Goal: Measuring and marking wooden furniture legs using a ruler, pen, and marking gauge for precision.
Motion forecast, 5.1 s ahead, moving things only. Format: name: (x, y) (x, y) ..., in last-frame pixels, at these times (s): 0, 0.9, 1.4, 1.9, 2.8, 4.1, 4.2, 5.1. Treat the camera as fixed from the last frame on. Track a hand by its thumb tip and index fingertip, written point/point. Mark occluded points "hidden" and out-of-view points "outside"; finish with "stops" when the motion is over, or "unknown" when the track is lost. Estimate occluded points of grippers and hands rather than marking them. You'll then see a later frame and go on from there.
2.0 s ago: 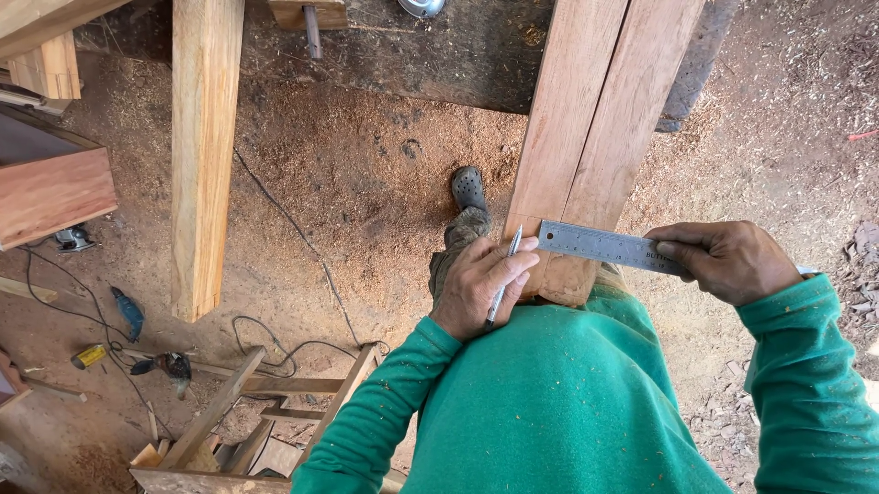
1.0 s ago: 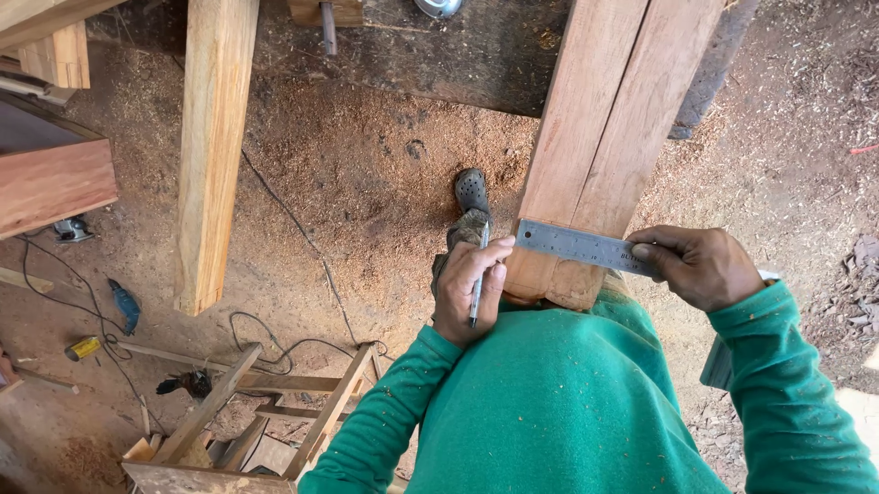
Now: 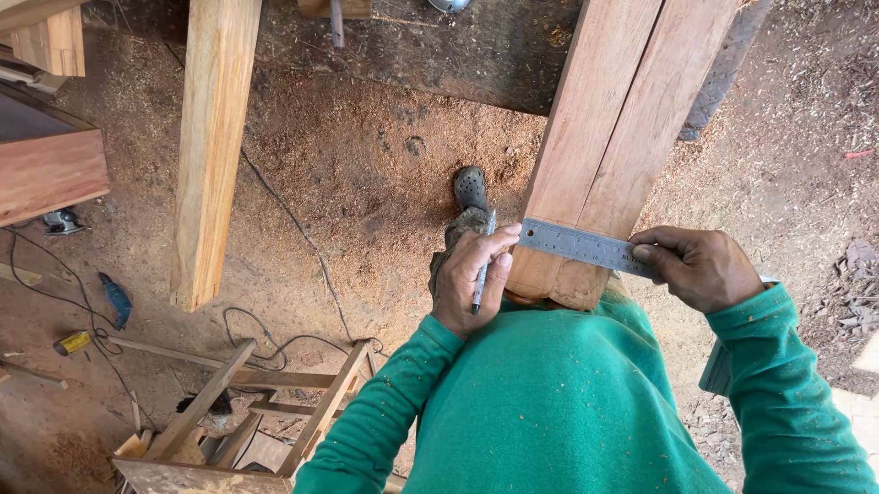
metal try square ruler: (643, 259) (645, 260) (644, 262) (644, 261) (643, 261) (669, 264) stops
slim pen: (483, 262) (481, 238) (494, 221) (499, 221) (501, 222) (515, 277) (516, 277) (512, 268)
left hand: (507, 258)/(514, 233) (508, 232)/(513, 217) (522, 224)/(524, 223) (525, 225)/(527, 224) (527, 224)/(529, 221) (538, 268)/(548, 250) (537, 268)/(549, 252) (534, 274)/(525, 239)
right hand: (646, 258)/(635, 248) (648, 258)/(636, 248) (647, 257)/(634, 249) (649, 257)/(636, 250) (647, 256)/(633, 249) (674, 264)/(659, 251) stops

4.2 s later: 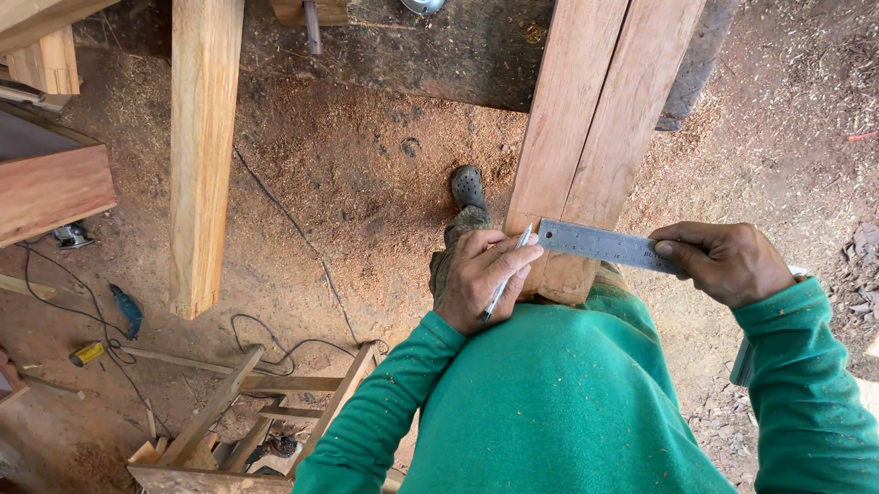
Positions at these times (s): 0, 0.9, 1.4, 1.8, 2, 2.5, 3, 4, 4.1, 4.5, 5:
metal try square ruler: (665, 255) (664, 255) (661, 256) (660, 257) (660, 257) (644, 256) (645, 256) (648, 272) (645, 296) (598, 397) outside
slim pen: (507, 273) (502, 264) (516, 267) (514, 267) (513, 268) (499, 267) (500, 267) (497, 276) (477, 281) (418, 298) (432, 381)
left hand: (528, 264)/(539, 247) (524, 270)/(514, 235) (529, 257)/(530, 247) (530, 257)/(531, 247) (529, 257)/(530, 249) (523, 265)/(525, 244) (524, 267)/(527, 245) (519, 274)/(526, 253) (505, 273)/(507, 253) (454, 268)/(464, 256) (481, 376)/(487, 328)
right hand: (669, 255)/(654, 242) (669, 255)/(654, 242) (666, 255)/(653, 242) (667, 256)/(652, 243) (668, 256)/(652, 243) (652, 255)/(639, 247) (654, 254)/(641, 245) (653, 258)/(645, 247) (651, 274)/(645, 270) (609, 341)/(602, 353) (572, 355)/(572, 354)

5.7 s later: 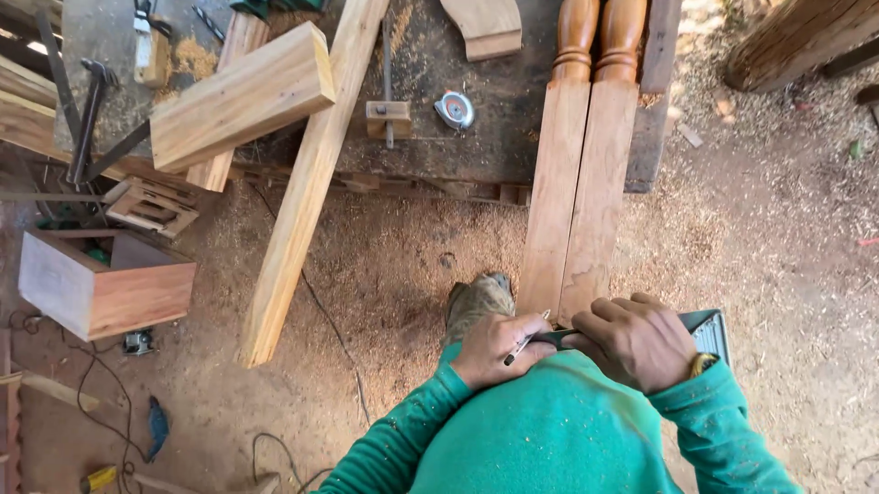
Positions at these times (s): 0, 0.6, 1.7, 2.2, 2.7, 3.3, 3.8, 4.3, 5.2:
metal try square ruler: (632, 333) (353, 74) (299, 7) outside outside outside (356, 103) (353, 159) (353, 159)
slim pen: (526, 339) (400, 208) (353, 81) (373, 63) (396, 42) stops
wooden marking gauge: (387, 118) (387, 118) (387, 118) (387, 118) (387, 118) (387, 118) (375, 154) (340, 127) (347, 174)
left hand: (551, 352)/(546, 339) (454, 216)/(453, 208) (398, 123)/(395, 111) (436, 75)/(439, 58) (404, 122)/(392, 97) (347, 148)/(374, 118) (364, 158)/(367, 136) (336, 140)/(338, 105) (327, 159)/(363, 178)
right hand: (570, 337)/(587, 331) (604, 352)/(642, 332) unknown

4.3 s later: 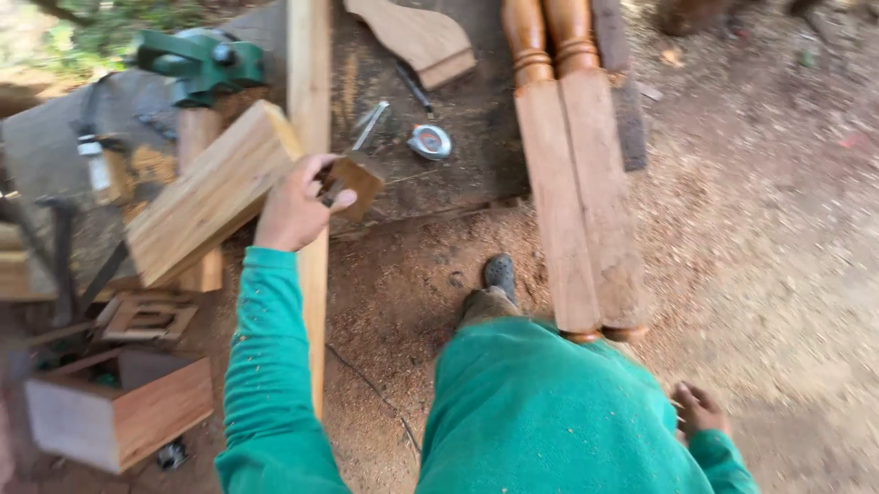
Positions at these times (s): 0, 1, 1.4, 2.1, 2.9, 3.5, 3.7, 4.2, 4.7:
wooden marking gauge: (349, 187) (378, 241) (441, 313) (501, 266) (508, 257) (422, 154) (422, 140) (423, 154) (475, 237)
left hand: (346, 199)/(336, 162) (353, 227)/(398, 234) (405, 317)/(465, 285) (521, 256)/(495, 245) (523, 237)/(498, 228) (450, 168)/(447, 134) (450, 161)/(447, 124) (450, 175)/(443, 135) (476, 228)/(465, 205)

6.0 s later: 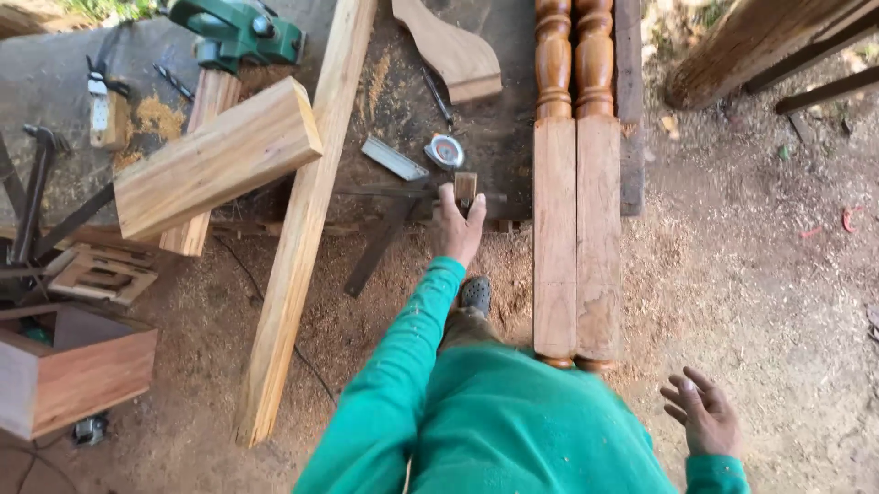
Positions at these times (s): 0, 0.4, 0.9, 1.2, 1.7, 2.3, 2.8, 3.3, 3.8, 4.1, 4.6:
wooden marking gauge: (463, 192) (468, 190) (525, 276) (531, 290) (512, 289) (517, 281) (516, 283) (518, 284) stops
left hand: (478, 199)/(457, 187) (484, 203)/(465, 193) (547, 295)/(520, 260) (553, 313)/(529, 270) (537, 287)/(510, 266) (535, 256)/(506, 268) (526, 258)/(510, 270) (519, 254)/(508, 271) (518, 254)/(509, 271) (522, 252)/(512, 266) (527, 258)/(515, 260)
right hand: (689, 382)/(689, 370) (693, 383)/(695, 371) (579, 309)/(570, 291) (568, 309)/(556, 297) (571, 272)/(570, 256) (555, 284)/(559, 269) stops

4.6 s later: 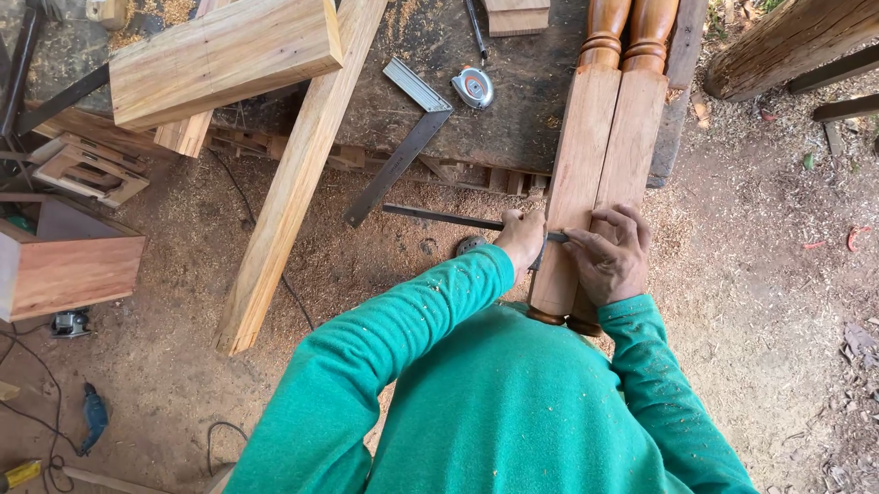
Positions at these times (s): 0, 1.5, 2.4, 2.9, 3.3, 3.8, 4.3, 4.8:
wooden marking gauge: (530, 235) (525, 243) (508, 224) (507, 167) (534, 289) (512, 282) (531, 240) (530, 228)
left hand: (538, 215)/(524, 218) (536, 226)/(527, 225) (482, 240)/(481, 241) (482, 197)/(480, 224) (498, 271)/(492, 249) (522, 283)/(507, 244) (550, 237)/(528, 218) (555, 221)/(528, 217)
right hand: (564, 241)/(570, 227) (561, 248)/(569, 217) (537, 218)/(533, 199) (582, 247)/(575, 225) (556, 261)/(544, 245) (529, 271)/(522, 252) (561, 289)/(597, 262) (567, 291)/(595, 257)

